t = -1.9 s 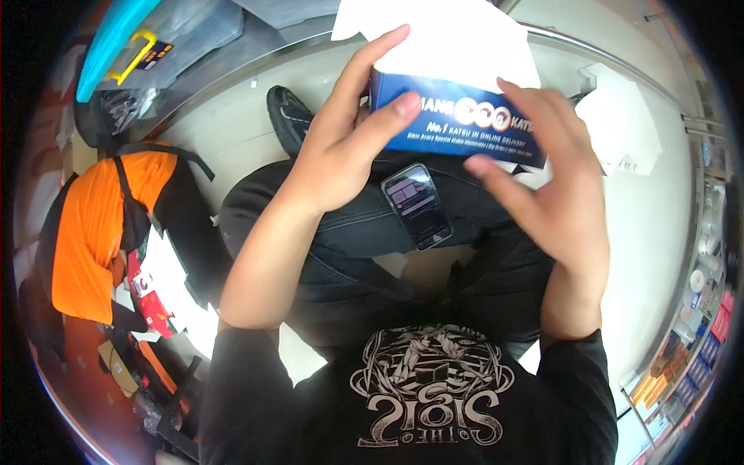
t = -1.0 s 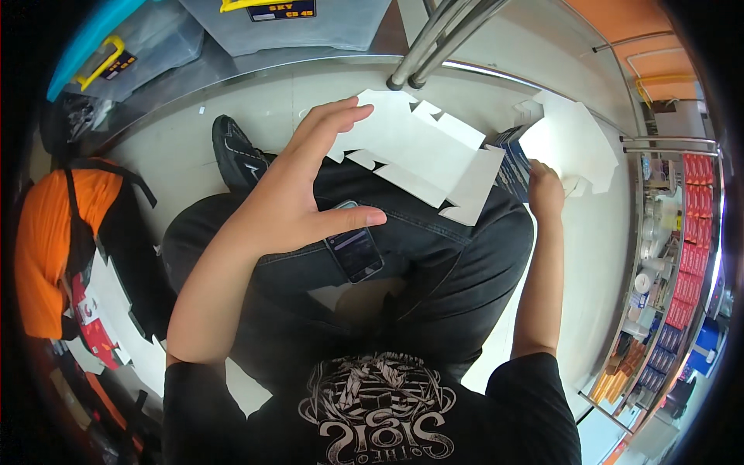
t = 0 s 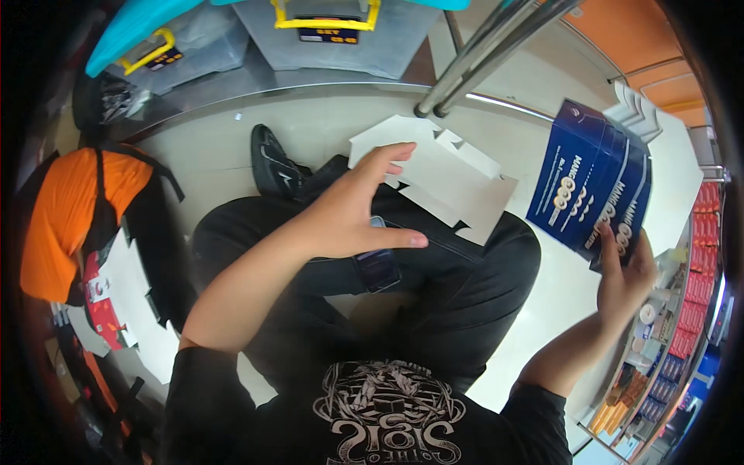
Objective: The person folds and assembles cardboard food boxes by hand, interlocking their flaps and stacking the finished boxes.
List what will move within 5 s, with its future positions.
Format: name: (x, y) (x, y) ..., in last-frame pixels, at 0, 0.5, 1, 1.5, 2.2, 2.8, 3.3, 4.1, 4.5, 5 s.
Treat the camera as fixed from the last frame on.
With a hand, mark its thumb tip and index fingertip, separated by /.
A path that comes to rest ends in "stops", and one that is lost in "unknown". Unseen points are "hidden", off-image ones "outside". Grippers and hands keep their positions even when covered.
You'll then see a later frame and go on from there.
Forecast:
blue and white cardboard food box: (645, 192) (518, 145) (519, 143) (508, 121) (542, 195) (544, 198) (545, 179) (541, 224) (536, 232) (529, 195)
stack of nested blue food boxes: (599, 186) (433, 118) (438, 125) (428, 113) (440, 182) (432, 175) (432, 169) (461, 191) (462, 199) (430, 177)
left hand: (414, 242)/(408, 141) (344, 153)/(368, 100) (338, 124)/(388, 125) (325, 130)/(378, 121) (363, 228)/(385, 170) (358, 223)/(381, 153) (365, 236)/(380, 168) unknown
right hand: (603, 222)/(609, 213) (504, 218)/(537, 98) (497, 228)/(516, 185) (482, 215)/(499, 157) (512, 208)/(539, 176) (513, 240)/(525, 225) (502, 248)/(514, 229) (523, 203)/(545, 154) (518, 209)/(539, 178) (499, 242)/(519, 200)

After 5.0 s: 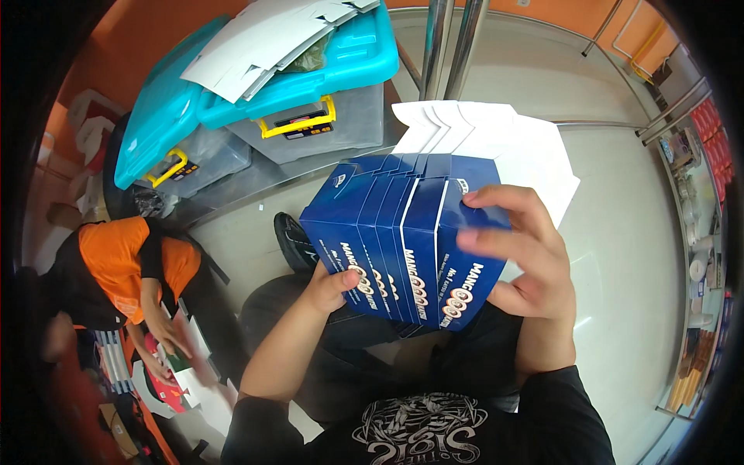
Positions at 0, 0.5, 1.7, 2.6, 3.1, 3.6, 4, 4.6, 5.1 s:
blue and white cardboard food box: (474, 227) (472, 227) (464, 213) (385, 170) (523, 149) (583, 178) hidden hidden hidden
stack of nested blue food boxes: (407, 232) (399, 230) (386, 217) (353, 207) (411, 206) (547, 198) (494, 222) stops
blue and white cardboard food box: hidden hidden hidden hidden hidden (399, 237) (399, 237) (390, 251) (388, 250)
left hand: (356, 272)/(379, 223) (349, 271)/(367, 221) (362, 255)/(355, 196) (305, 213)/(339, 191) (385, 266)/(364, 192) (361, 209)/(360, 193) (380, 238)/(373, 217) (380, 250)/(370, 226) (403, 258)/(389, 231)
right hand: (465, 274)/(456, 238) (457, 262)/(450, 223) (478, 232)/(436, 192) (428, 232)/(409, 225) (489, 250)/(498, 229) (568, 205)/(573, 195) (554, 228)/(552, 209) (482, 250)/(472, 243) (495, 232)/(491, 224)

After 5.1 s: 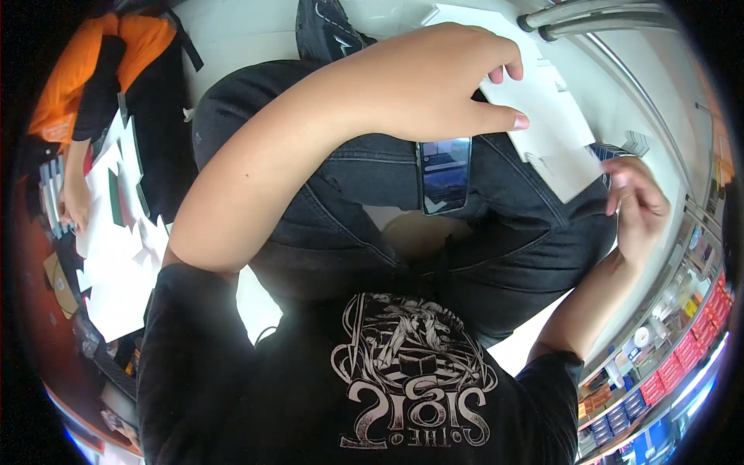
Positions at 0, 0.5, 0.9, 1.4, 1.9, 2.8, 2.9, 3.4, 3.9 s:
blue and white cardboard food box: (537, 105) (543, 95) (566, 78) (589, 87) (674, 105) (523, 73) (530, 70) (531, 72) (523, 80)
left hand: (517, 123)/(506, 72) (498, 122)/(499, 76) (498, 132)/(513, 81) (510, 176)/(547, 158) (532, 62)/(567, 20) (498, 65)/(500, 59) (494, 66)/(496, 59) (491, 72)/(487, 69) (493, 78)/(492, 74)
right hand: (610, 177)/(612, 166) (557, 192)/(554, 172) (598, 146)/(602, 139) (635, 138)/(637, 131) (694, 223)/(714, 212) (541, 103)/(566, 87) (541, 96)/(567, 85) (527, 96)/(554, 87) (507, 125)/(531, 82)

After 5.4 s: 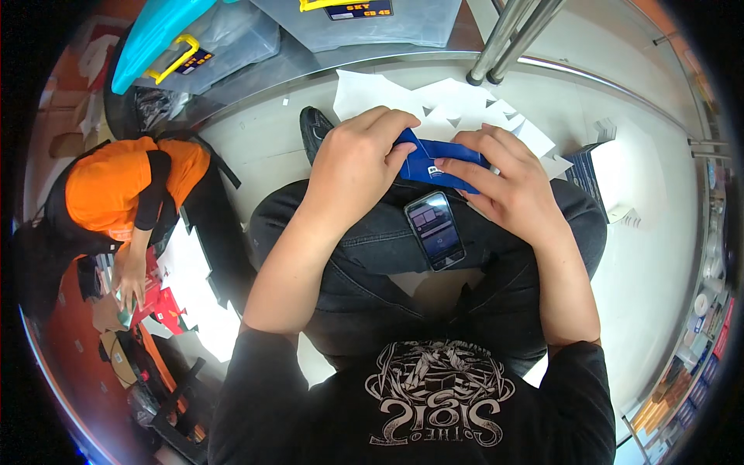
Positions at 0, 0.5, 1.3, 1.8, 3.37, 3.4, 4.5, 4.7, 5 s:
blue and white cardboard food box: (436, 145) (432, 144) (444, 143) (475, 79) (449, 134) (450, 132) (422, 124) stops
left hand: (407, 142)/(411, 118) (405, 134)/(407, 121) (425, 171)/(441, 114) (391, 147)/(373, 68) (458, 170)/(440, 143) (458, 169)/(440, 142) (462, 162)/(452, 137) (456, 159)/(449, 138) (412, 129)/(404, 117)
right hand: (468, 188)/(446, 162) (466, 188)/(438, 166) (456, 183)/(442, 141) (588, 125)/(605, 86) (473, 163)/(468, 138) (474, 163)/(470, 138) (473, 150)/(478, 127) (467, 160)/(474, 133) (443, 156)/(448, 109)

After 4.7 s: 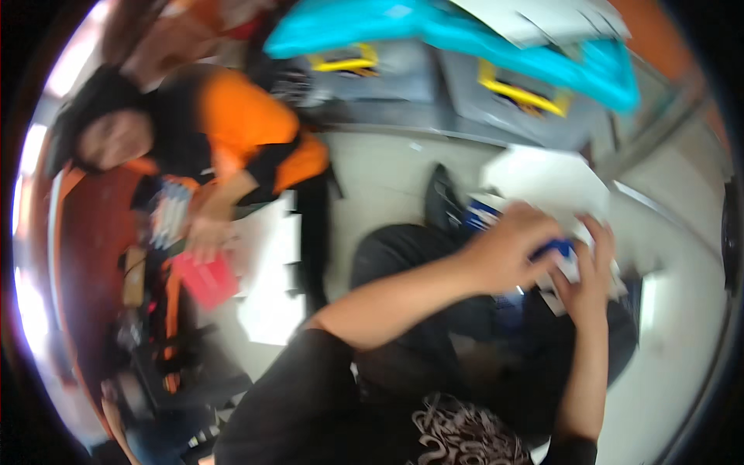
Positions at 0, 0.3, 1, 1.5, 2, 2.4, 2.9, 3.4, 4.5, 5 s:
blue and white cardboard food box: (541, 221) (540, 220) (536, 230) (534, 229) (506, 209) (513, 213) (525, 207) (536, 219) (559, 207) (564, 219)
left hand: (554, 256)/(555, 238) (533, 221)/(531, 210) (539, 236)/(538, 218) (529, 221)/(521, 205) (517, 241)/(523, 233) (528, 240)/(521, 236) (537, 245)/(534, 238) (530, 249)/(521, 243) (521, 219)/(516, 214) (540, 251)/(535, 239)
right hand: (556, 259)/(570, 239) (540, 250)/(560, 214) (524, 258)/(534, 226) (527, 262)/(540, 233) (536, 247)/(544, 231) (549, 257)/(555, 220) (551, 255)/(552, 233) (546, 256)/(548, 231) (599, 215)/(604, 203) (576, 231)/(596, 199)

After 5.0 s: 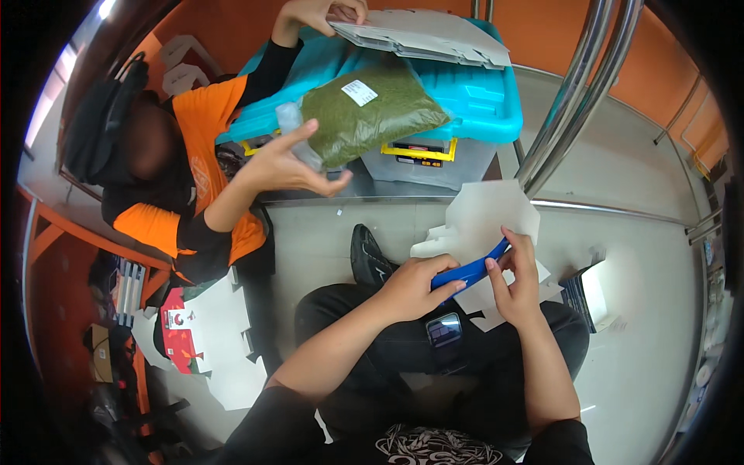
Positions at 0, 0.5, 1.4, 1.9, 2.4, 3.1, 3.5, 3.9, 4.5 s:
blue and white cardboard food box: (477, 250) (470, 260) (462, 264) (470, 266) (460, 259) (465, 251) (466, 248) (457, 251) (452, 229)
left hand: (460, 282)/(454, 273) (450, 278)/(445, 276) (456, 286)/(450, 282) (459, 276)/(456, 276) (453, 279)/(449, 273) (468, 282)/(463, 273) (466, 285)/(462, 275) (460, 288)/(457, 277) (383, 221)/(386, 187)
right hand: (492, 257)/(505, 224) (488, 265)/(489, 231) (480, 276)/(475, 243) (482, 269)/(486, 236) (477, 274)/(474, 244) (493, 271)/(485, 247) (491, 270)/(485, 248) (482, 280)/(472, 261) (483, 284)/(500, 237)

